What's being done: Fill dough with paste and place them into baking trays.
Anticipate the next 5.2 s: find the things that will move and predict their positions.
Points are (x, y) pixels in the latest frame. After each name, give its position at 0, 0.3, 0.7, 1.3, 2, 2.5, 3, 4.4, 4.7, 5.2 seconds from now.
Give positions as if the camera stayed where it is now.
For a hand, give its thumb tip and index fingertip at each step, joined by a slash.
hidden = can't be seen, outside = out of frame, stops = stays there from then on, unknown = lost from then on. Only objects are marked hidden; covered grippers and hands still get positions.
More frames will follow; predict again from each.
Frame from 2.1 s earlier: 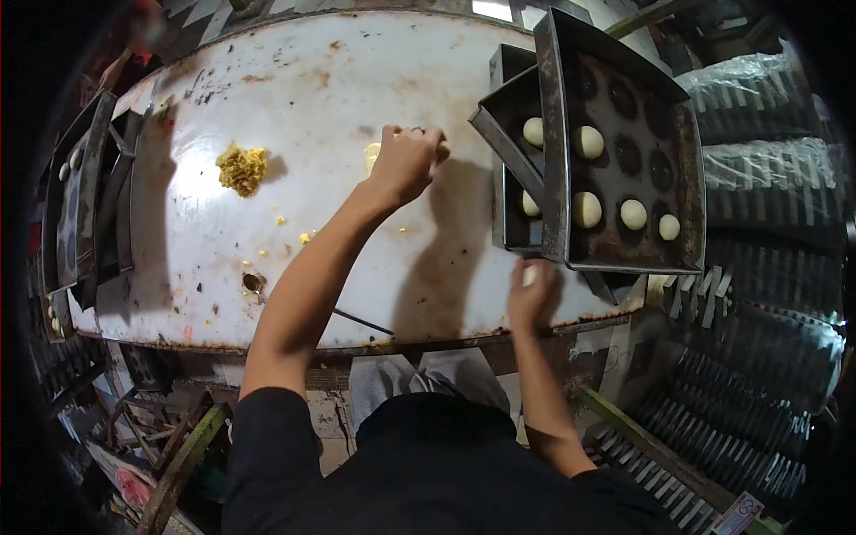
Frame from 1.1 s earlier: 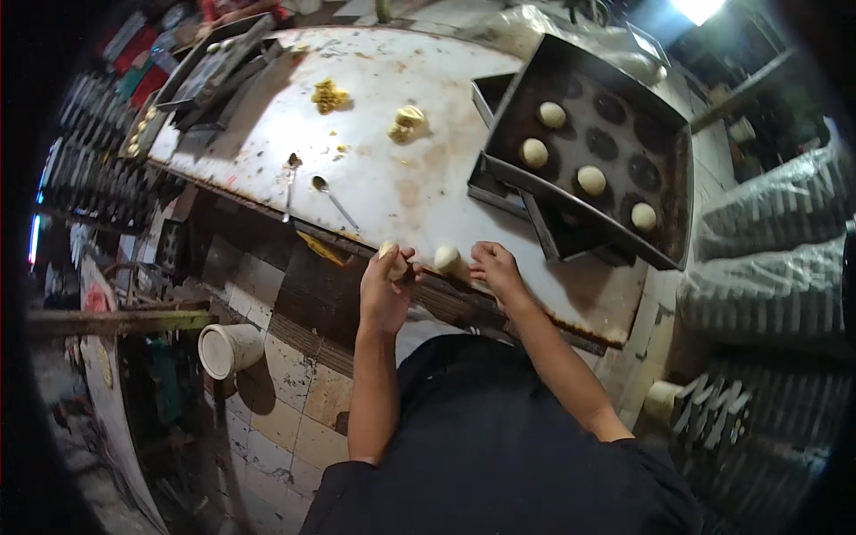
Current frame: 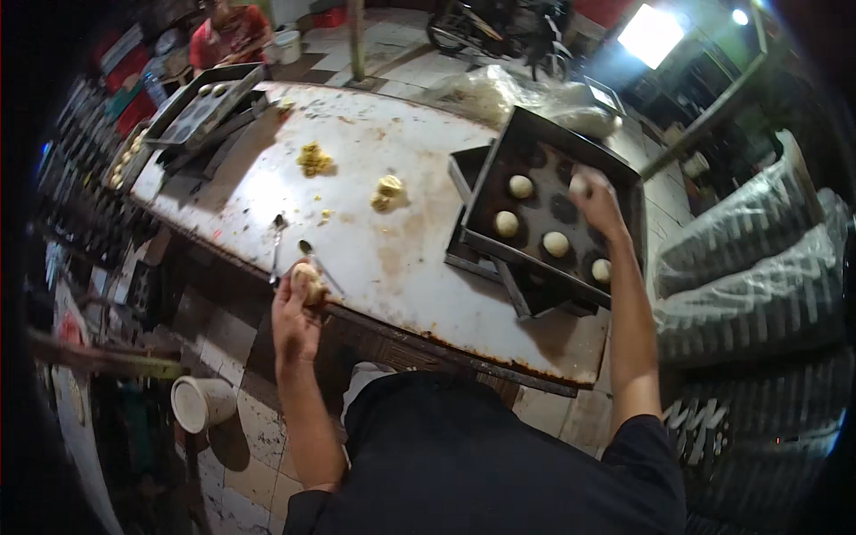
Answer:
pale dough ball: (579, 185) (565, 203) stops
pale dough ball: (306, 281) (311, 311) (277, 267) (248, 224) (281, 242) (292, 377) (231, 500) (416, 343) (455, 341) (505, 337)
left hand: (301, 274)/(310, 263) (293, 302)/(316, 290) (328, 299)/(343, 300) (245, 216)/(252, 215) (297, 254)/(302, 247) (277, 371)/(298, 362) (225, 509)/(229, 489) (371, 392)/(380, 370) (340, 311)/(346, 301) (399, 204)/(386, 182)
right hand: (580, 202)/(579, 189) (517, 188)/(513, 179) (322, 295)/(324, 291) (337, 151)/(346, 144) (283, 230)/(274, 227) (301, 408)/(284, 380) (237, 515)/(223, 487) (425, 349)/(429, 340) (446, 314)/(451, 314) (490, 324)/(494, 324)

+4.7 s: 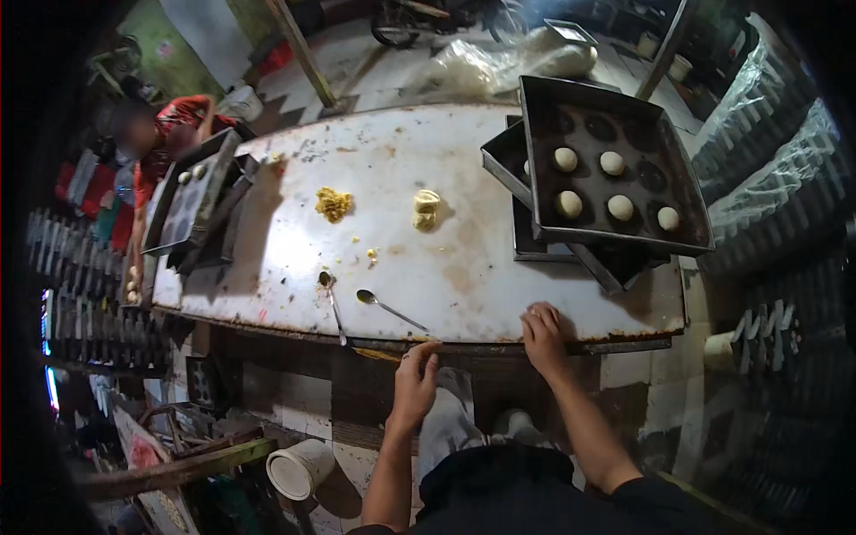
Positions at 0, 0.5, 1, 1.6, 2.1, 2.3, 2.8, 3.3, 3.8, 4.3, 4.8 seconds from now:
pale dough ball: (556, 340) (596, 315) (562, 342) (679, 192) (662, 182) stops
pale dough ball: hidden hidden (426, 209) (405, 270) (401, 370) (416, 353) (341, 280) (328, 266) (419, 307) (515, 381) outside
pale dough ball: hidden hidden (443, 214) (487, 280) stops
left hand: (437, 355)/(437, 342) (446, 218)/(423, 200) (423, 208)/(418, 197) (400, 265)/(408, 250) (383, 374)/(388, 356) (410, 354)/(398, 333) (327, 278)/(344, 271) (310, 268)/(328, 266) (406, 304)/(425, 296) (512, 382)/(516, 368) outside
right hand: (535, 314)/(541, 312) (579, 307)/(583, 307) (554, 330)/(558, 323) (687, 187)/(678, 174) (589, 253)/(581, 250) (477, 322)/(470, 317) (341, 245)/(342, 239) (358, 228)/(355, 222) (435, 318)/(425, 297) (543, 396)/(532, 376) outside

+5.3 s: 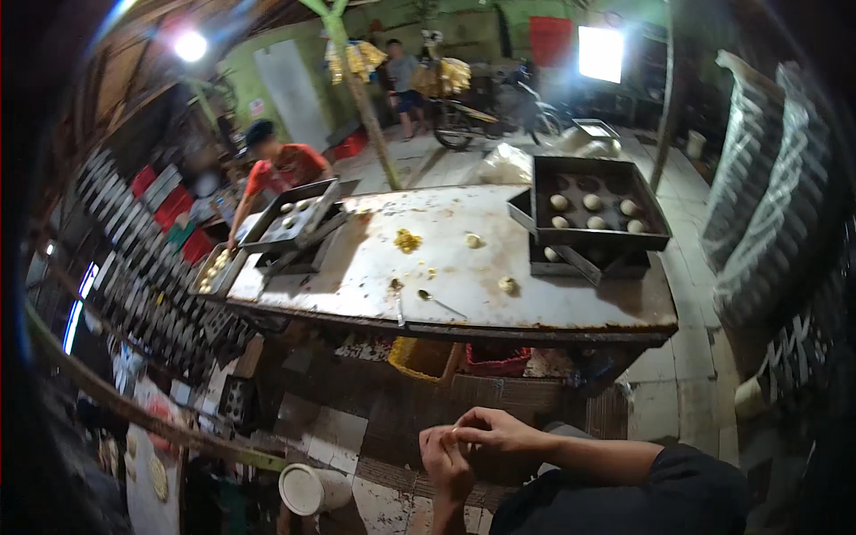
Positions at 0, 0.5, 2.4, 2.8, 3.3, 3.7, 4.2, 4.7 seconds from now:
pale dough ball: (451, 436) hidden (529, 204) (561, 186) stops
pale dough ball: (508, 285) (508, 285) (411, 271) (363, 302) (378, 373) (393, 377) (313, 352) (366, 312)
left hand: (452, 428)/(461, 430) (519, 321)/(511, 305) (406, 263)/(410, 262) (365, 297)/(364, 294) (379, 372)/(383, 370) (388, 370)/(404, 373) (301, 352)/(312, 352) (358, 310)/(367, 311)
right hand: (460, 432)/(459, 428) (544, 322)/(548, 312) (529, 203)/(521, 205) (562, 180)/(562, 178) (401, 361)/(403, 356) (389, 369)/(390, 362) (408, 251)/(409, 246) (408, 267)/(408, 268)

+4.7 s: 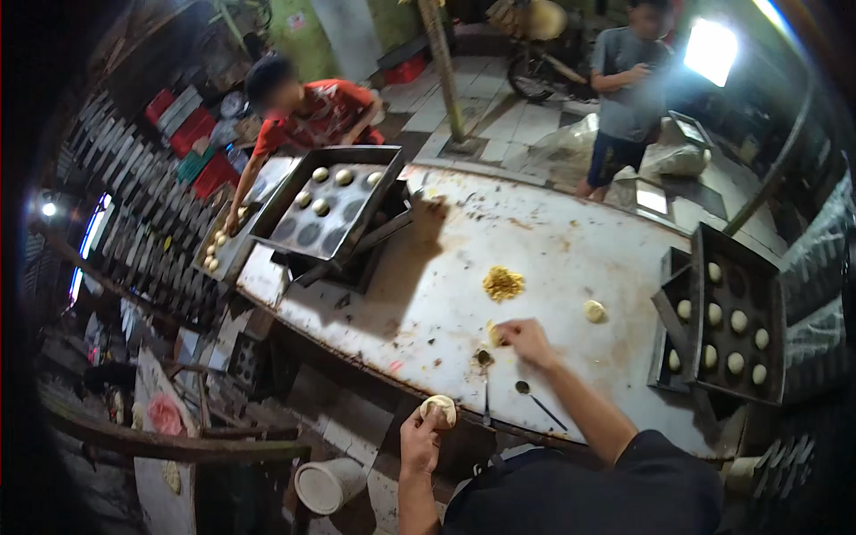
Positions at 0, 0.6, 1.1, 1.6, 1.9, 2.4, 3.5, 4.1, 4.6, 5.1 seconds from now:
pale dough ball: (437, 411) (486, 487) (562, 534) outside outside outside (611, 406) (626, 422) (628, 410) (668, 442)
left hand: (427, 408)/(438, 405) (478, 491)/(492, 478) outside/(563, 531) outside outside outside (581, 469)/(551, 432) (467, 424)/(470, 398) (552, 392)/(555, 380) (583, 322)/(578, 311)
right hand: (496, 334)/(494, 330) (508, 528)/(497, 521) outside/(570, 529) outside outside outside (603, 415)/(612, 402) (624, 412)/(629, 410) (629, 409)/(632, 409) (688, 429)/(673, 426)

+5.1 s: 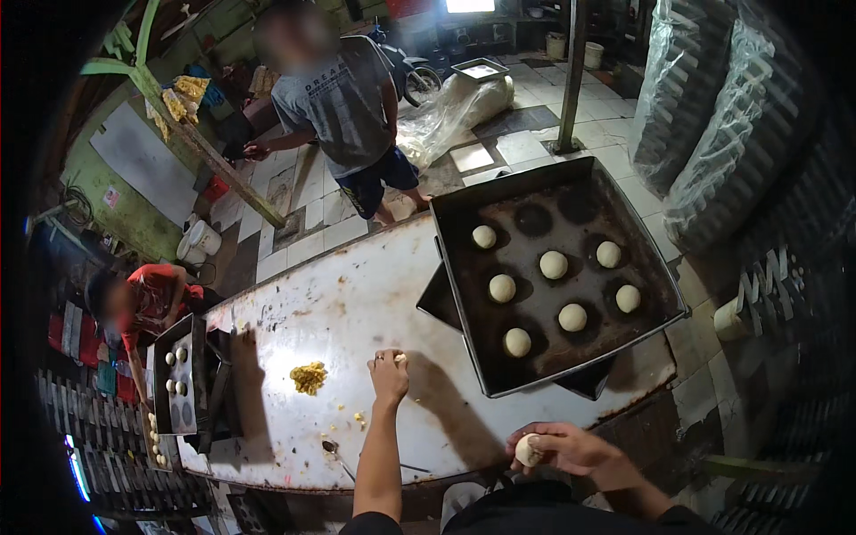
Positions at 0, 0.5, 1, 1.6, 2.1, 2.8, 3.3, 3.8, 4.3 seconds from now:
pale dough ball: (528, 449) (524, 227) stops
pale dough ball: (399, 358) (354, 487) hidden hidden outside outside outside outside (599, 534)
left hand: (402, 360)/(394, 351) (342, 474)/(346, 473) outside outside outside/(333, 532) outside outside outside (600, 534)/(564, 518)
right hand: (535, 435)/(515, 438) (560, 239)/(556, 223) (483, 517)/(479, 516) outside (326, 385)/(323, 370) (342, 445)/(342, 442) outside outside (595, 522)/(577, 515)

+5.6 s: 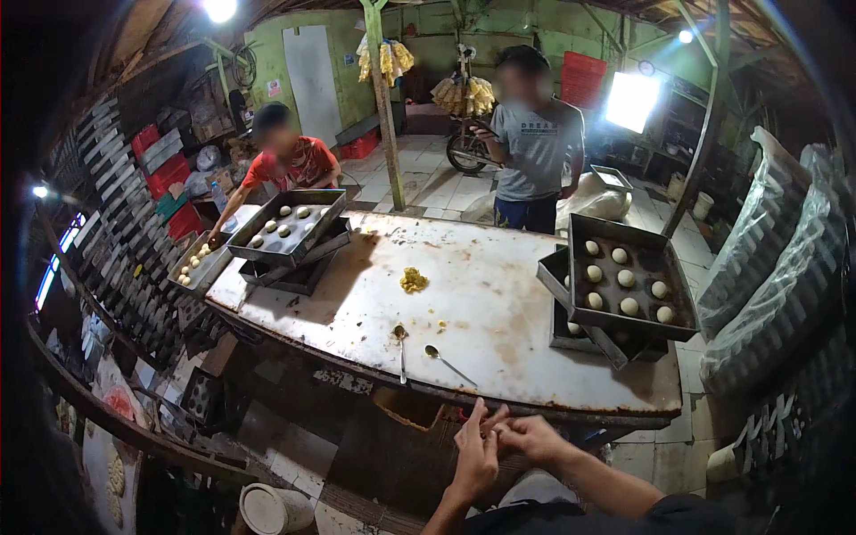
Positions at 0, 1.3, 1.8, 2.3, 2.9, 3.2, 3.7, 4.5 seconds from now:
pale dough ball: hidden (574, 377) (571, 403) (607, 373) (656, 262) stops
left hand: (498, 431)/(490, 407) (480, 425)/(477, 420) (453, 458)/(449, 452) (509, 426)/(503, 420) (526, 428)/(513, 423) (528, 465)/(512, 458) outside (643, 510)/(622, 520)
right hand: (502, 428)/(498, 427) (568, 377)/(571, 373) (565, 397)/(569, 393) (618, 358)/(603, 360) (691, 266)/(690, 263) (707, 330)/(703, 332) (614, 480)/(612, 487) (636, 478)/(635, 480)

